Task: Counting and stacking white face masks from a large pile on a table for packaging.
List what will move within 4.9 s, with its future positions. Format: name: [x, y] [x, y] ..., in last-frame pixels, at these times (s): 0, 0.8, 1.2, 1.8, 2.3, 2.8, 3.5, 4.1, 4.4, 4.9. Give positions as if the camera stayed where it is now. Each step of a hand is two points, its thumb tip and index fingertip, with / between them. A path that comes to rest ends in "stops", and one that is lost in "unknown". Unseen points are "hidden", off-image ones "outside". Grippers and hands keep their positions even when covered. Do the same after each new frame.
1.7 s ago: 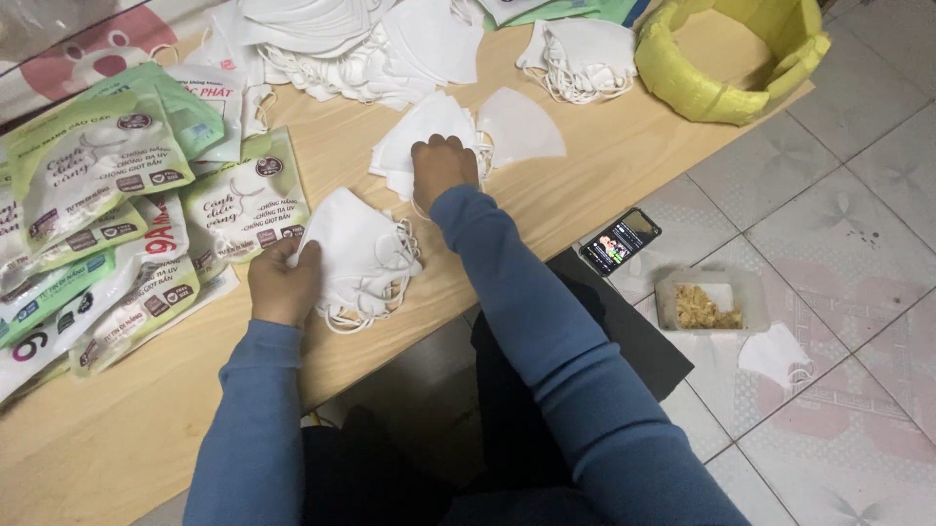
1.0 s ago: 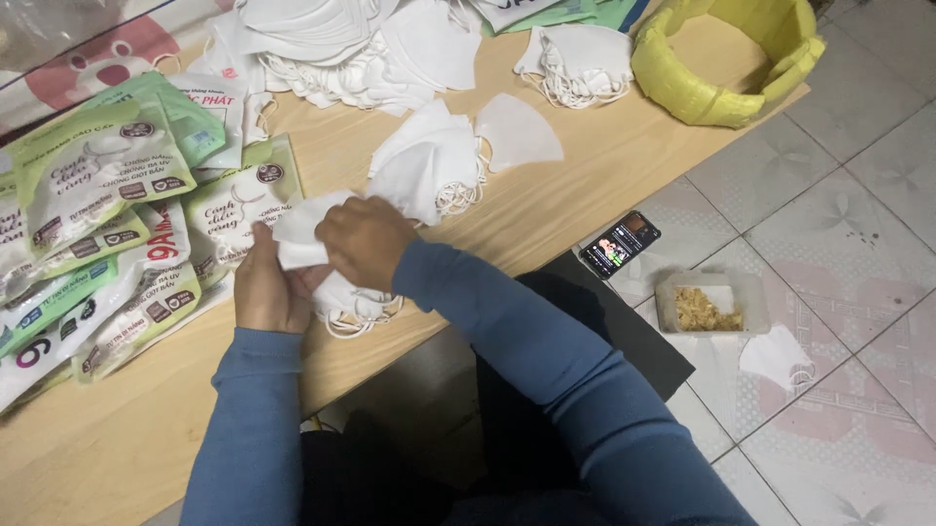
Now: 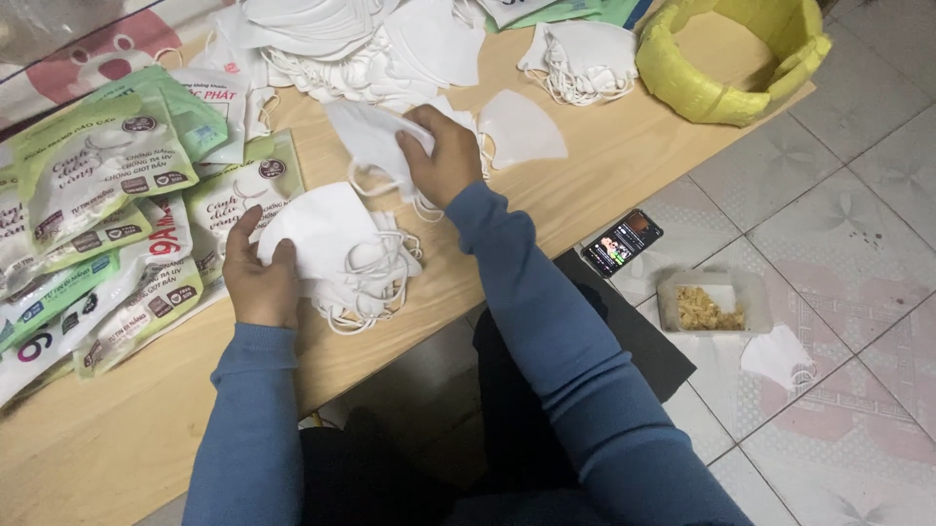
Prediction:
white face mask: [377, 142] [344, 241] [344, 241] hidden hidden hidden hidden hidden hidden hidden
white face mask: hidden [416, 146] [424, 142] [366, 189] [343, 245] [328, 231] hidden hidden hidden hidden
white face mask: hidden hidden hidden hidden [426, 138] [422, 140] [309, 220] [310, 227] [320, 223] hidden
white face mask: hidden hidden hidden hidden hidden hidden [426, 146] [425, 139] [387, 120] [330, 223]
left hand: [284, 240]/[261, 213] [310, 241]/[298, 209] [315, 246]/[318, 227] [299, 222]/[319, 229] [323, 236]/[324, 239] [307, 233]/[305, 221] [315, 227]/[307, 225] [309, 235]/[230, 197] [305, 234]/[302, 217] [302, 207]/[307, 208]
right hand: [402, 136]/[403, 124] [414, 164]/[418, 145] [458, 157]/[457, 146] [393, 173]/[385, 169] [382, 191]/[375, 192] [441, 167]/[438, 157] [346, 229]/[340, 229] [435, 167]/[431, 162] [408, 152]/[403, 146] [345, 241]/[339, 239]

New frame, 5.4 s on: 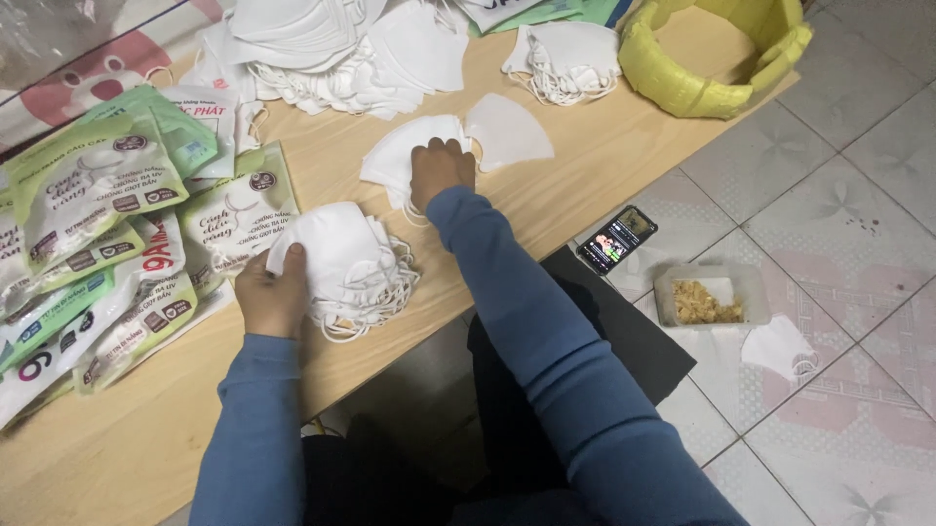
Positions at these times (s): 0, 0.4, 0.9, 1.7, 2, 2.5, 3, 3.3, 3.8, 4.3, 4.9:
white face mask: [407, 150] [408, 149] [308, 231] [317, 228] [313, 239] hidden hidden hidden hidden hidden hidden
white face mask: hidden hidden [413, 152] [409, 147] [362, 144] [309, 238] [329, 241] [326, 245] hidden hidden hidden
white face mask: hidden hidden hidden hidden hidden [420, 160] [411, 154] [405, 148] [317, 238] [323, 242] [304, 236]
white face mask: hidden hidden hidden hidden hidden hidden hidden hidden [417, 159] [408, 157] [365, 155]
left hand: [300, 244]/[294, 245] [279, 241]/[280, 238] [259, 216]/[298, 224] [295, 248]/[287, 238] [291, 255]/[248, 225] [298, 240]/[290, 235] [297, 249]/[283, 220] [295, 254]/[282, 219] [299, 244]/[305, 254] [289, 250]/[283, 245] [278, 250]/[253, 227]
right hand: [419, 179]/[422, 169] [421, 172]/[421, 170] [344, 228]/[342, 225] [419, 178]/[418, 175] [393, 167]/[392, 162] [335, 248]/[330, 245] [425, 174]/[425, 172] [424, 162]/[421, 162] [341, 244]/[340, 246] [419, 183]/[420, 172] [385, 172]/[385, 167]

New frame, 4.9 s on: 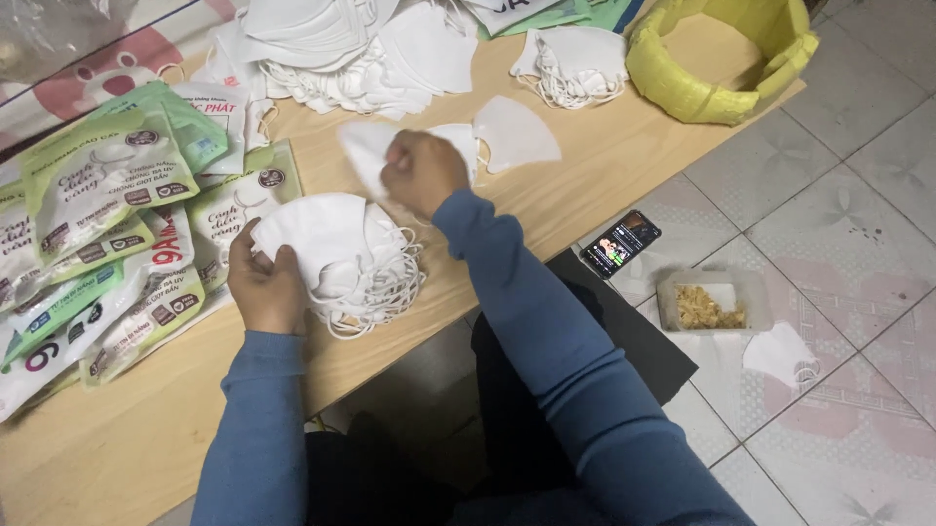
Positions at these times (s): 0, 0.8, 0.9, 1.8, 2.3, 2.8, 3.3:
white face mask: [374, 155] [324, 227] [323, 228] hidden hidden hidden hidden
white face mask: hidden [415, 156] [414, 156] [309, 226] [322, 239] [318, 225] [307, 220]
white face mask: hidden hidden hidden [425, 164] [418, 158] [355, 155] [391, 203]
left hand: [286, 248]/[262, 225] [294, 246]/[288, 233] [293, 246]/[277, 229] [291, 245]/[297, 256] [292, 255]/[290, 253] [288, 246]/[281, 238] [280, 235]/[282, 230]
right hand: [394, 173]/[394, 167] [415, 183]/[416, 173] [422, 188]/[423, 178] [325, 253]/[320, 246] [419, 188]/[423, 179] [380, 171]/[374, 161] [385, 164]/[381, 159]

